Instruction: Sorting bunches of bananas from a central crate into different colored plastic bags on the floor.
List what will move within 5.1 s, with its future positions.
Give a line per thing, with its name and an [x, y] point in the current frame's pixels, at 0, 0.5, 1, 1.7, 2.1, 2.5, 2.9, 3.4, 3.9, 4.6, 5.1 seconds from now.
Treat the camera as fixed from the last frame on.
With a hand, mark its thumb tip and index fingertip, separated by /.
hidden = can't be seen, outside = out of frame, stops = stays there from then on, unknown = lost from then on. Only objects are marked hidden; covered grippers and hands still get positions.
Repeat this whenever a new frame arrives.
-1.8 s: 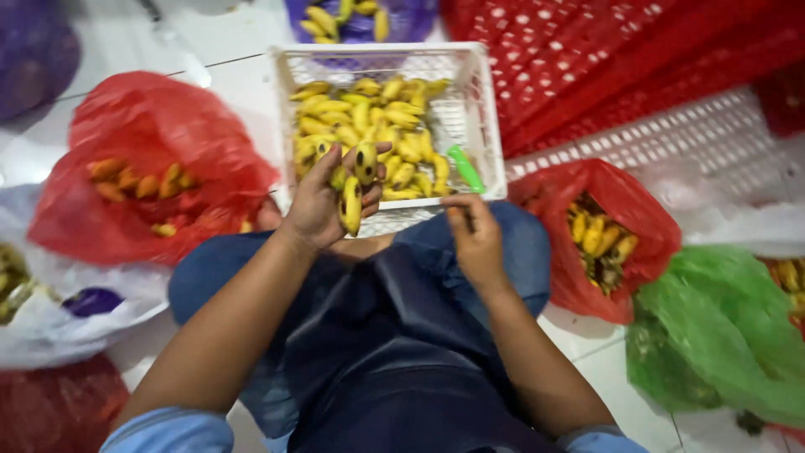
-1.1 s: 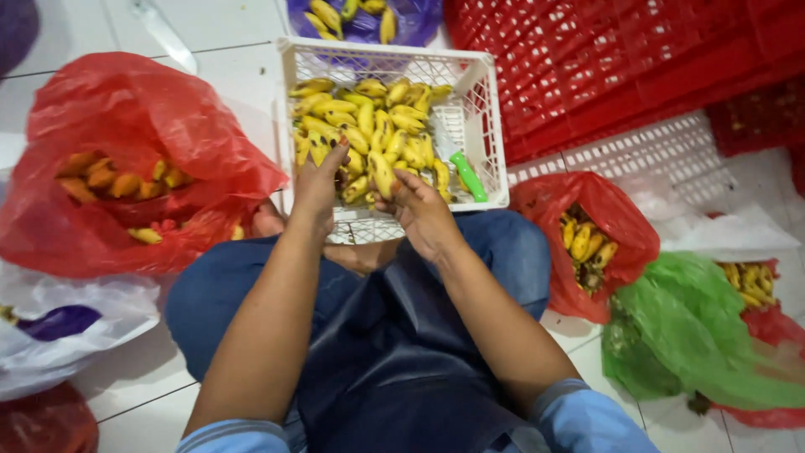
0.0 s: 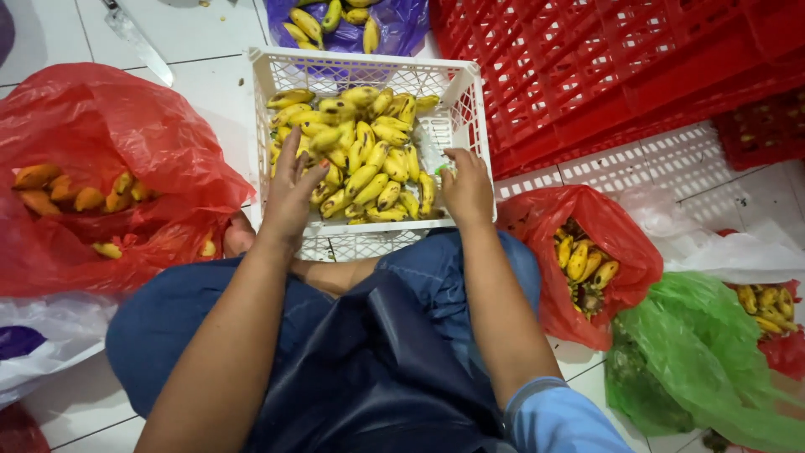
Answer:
green-handled knife: [436, 156] [447, 144] [350, 186] [450, 127] [425, 134] [420, 137] [428, 131] [420, 138] stops
large fan-shaped banana bunch: [78, 193] [78, 193] [78, 193] [78, 193] [78, 193] [78, 193] [78, 193] [78, 193] [78, 193] [78, 193] [116, 242]
red plastic bag: [107, 186] [107, 186] [107, 186] [107, 186] [107, 186] [107, 186] [84, 167] [114, 174] [102, 184] [101, 190] [123, 196]
left hand: [325, 166]/[296, 130] [256, 161]/[258, 152] [229, 160]/[258, 186] [238, 163]/[269, 186] [277, 169]/[276, 155] [317, 199]/[311, 174] [181, 186]/[172, 189] outside/[12, 28] [103, 164]/[102, 156] [121, 163]/[111, 160] [155, 212]/[146, 214]
right hand: [441, 174]/[445, 153] [463, 191]/[469, 161] [391, 214]/[374, 186] [447, 169]/[463, 141] [429, 167]/[440, 151] [424, 175]/[446, 154] [432, 168]/[443, 147] [427, 175]/[431, 155] [422, 174]/[429, 154] [419, 175]/[425, 157] [428, 173]/[434, 154]

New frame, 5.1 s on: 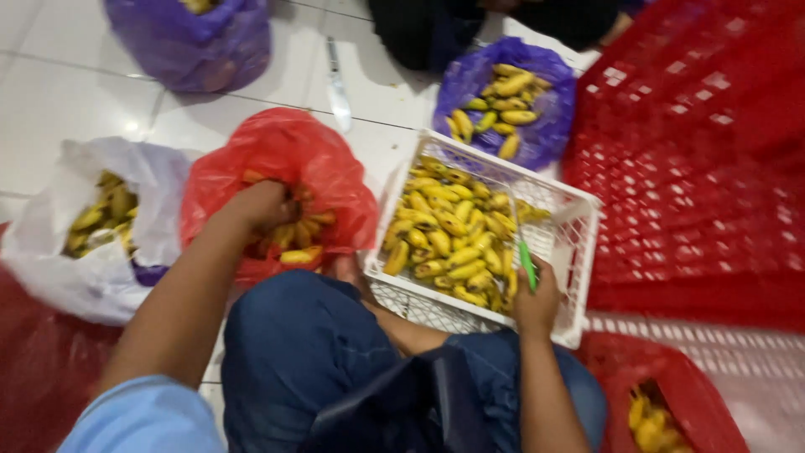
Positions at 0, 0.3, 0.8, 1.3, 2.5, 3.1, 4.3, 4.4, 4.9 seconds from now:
green-handled knife: [521, 239] [523, 232] [580, 241] [593, 234] [573, 221] stops
large fan-shaped banana bunch: [287, 224] [318, 225] [301, 215] [407, 242] [384, 226] [127, 177] [241, 137] [240, 146] [260, 162]
red plastic bag: [277, 191] [277, 191] [277, 191] [277, 191] [277, 191] [277, 191] [310, 164] [308, 165] [318, 168]
left hand: [296, 212]/[285, 210] [284, 226]/[278, 202] [252, 219]/[217, 204] [324, 230]/[320, 177] [377, 233]/[366, 210] [155, 192]/[114, 177] [234, 141]/[231, 142] [232, 144]/[223, 141] [254, 158]/[230, 152]
right hand: [522, 271]/[533, 257] [523, 264]/[537, 250] [570, 289]/[596, 272] [596, 283]/[616, 264] [475, 255]/[468, 242] [281, 222]/[266, 215] [325, 117]/[314, 92] [325, 125]/[316, 104] [322, 155]/[323, 152]

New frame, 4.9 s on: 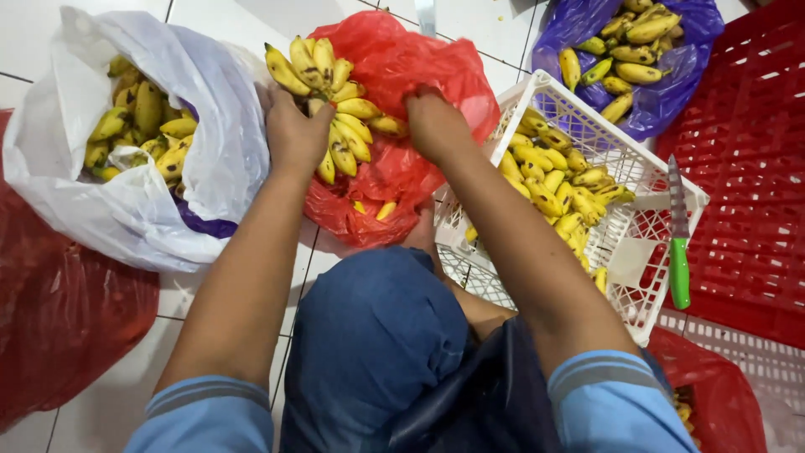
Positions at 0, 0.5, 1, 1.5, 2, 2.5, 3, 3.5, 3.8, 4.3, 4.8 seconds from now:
red plastic bag: [396, 126] [377, 129] stops
spotted yellow banana: [412, 115] [409, 110] [380, 215] [381, 233] [387, 229] [375, 209] [378, 197] [383, 181] [416, 191] [526, 222] [600, 255]
short yellow banana: [386, 210] [386, 210] [386, 210] [386, 210] [386, 210] [386, 210] [349, 242] [414, 206] [436, 222] [518, 254] [569, 262]
greenish-yellow banana: hidden hidden hidden hidden [335, 230] [330, 228] [325, 226] [320, 224] [356, 200] [407, 192] [400, 190]
left hand: [327, 107]/[296, 93] [339, 131]/[276, 102] [343, 240]/[345, 224] [328, 227]/[336, 210] [341, 245]/[318, 229] [350, 264]/[348, 245] [345, 248]/[348, 232] [333, 236]/[325, 222] [350, 193]/[364, 185] [402, 177]/[421, 183] [388, 178]/[424, 173]
right hand: [412, 115]/[410, 108] [425, 122]/[419, 89] [375, 235]/[372, 208] [380, 237]/[374, 226] [379, 235]/[384, 220] [367, 220]/[369, 202] [370, 236]/[363, 224] [397, 168]/[386, 171] [426, 186]/[412, 174] [534, 224]/[514, 196] [612, 257]/[597, 240]

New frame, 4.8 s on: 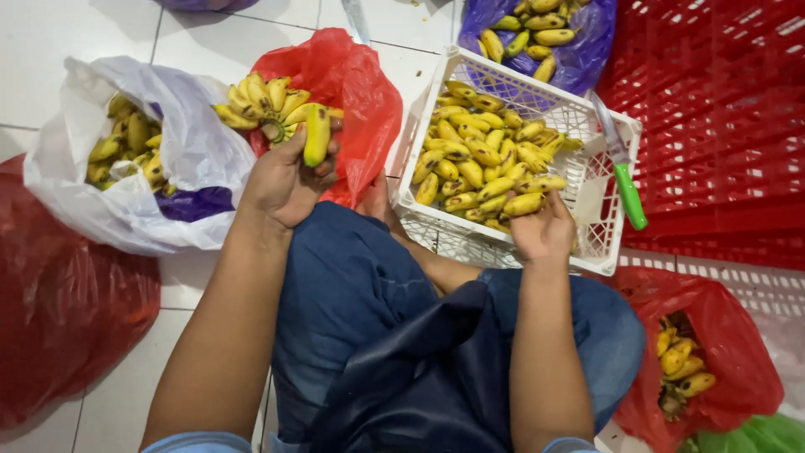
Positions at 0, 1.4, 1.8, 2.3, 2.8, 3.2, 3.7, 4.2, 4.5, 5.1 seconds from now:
large fan-shaped banana bunch: [267, 111] [280, 115] [285, 111] [299, 106] [257, 78] [277, 44] [232, 76] [271, 70] [353, 105] [346, 100]
red plastic bag: [327, 116] [327, 116] [327, 116] [327, 116] [327, 116] [327, 116] [327, 116] [348, 136] [311, 128] [311, 128]
left hand: [300, 122]/[336, 119] [291, 127]/[267, 123] [292, 112]/[272, 116] [311, 111]/[292, 114] [274, 89]/[247, 74] [275, 57]/[278, 45] [231, 79]/[223, 81] [279, 79]/[272, 81] [348, 115]/[331, 91] [355, 124]/[332, 103]
right hand: [554, 185]/[541, 175] [501, 193]/[497, 183] [500, 196]/[491, 189] [500, 194]/[488, 189] [505, 199]/[493, 195] [494, 195]/[485, 183] [337, 161]/[333, 156] [382, 104]/[380, 94] [420, 62]/[419, 53] [393, 84]/[390, 61]

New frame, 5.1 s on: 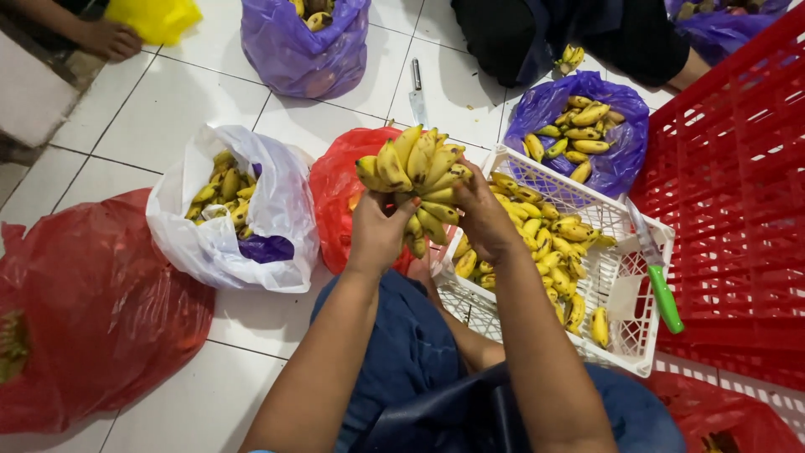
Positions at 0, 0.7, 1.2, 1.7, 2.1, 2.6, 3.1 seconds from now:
large fan-shaped banana bunch: [415, 184] [416, 180] [411, 180] [401, 180] [395, 175] [390, 170] [406, 172]
left hand: [419, 204]/[401, 184] [415, 206]/[401, 190] [412, 202]/[399, 193] [410, 199]/[397, 197] [403, 192]/[390, 198] [391, 185]/[388, 196] [413, 194]/[403, 192]
right hand: [457, 176]/[454, 157] [448, 186]/[459, 158] [445, 191]/[460, 169] [450, 191]/[454, 166] [425, 197]/[442, 177] [420, 204]/[439, 182] [445, 199]/[456, 176]

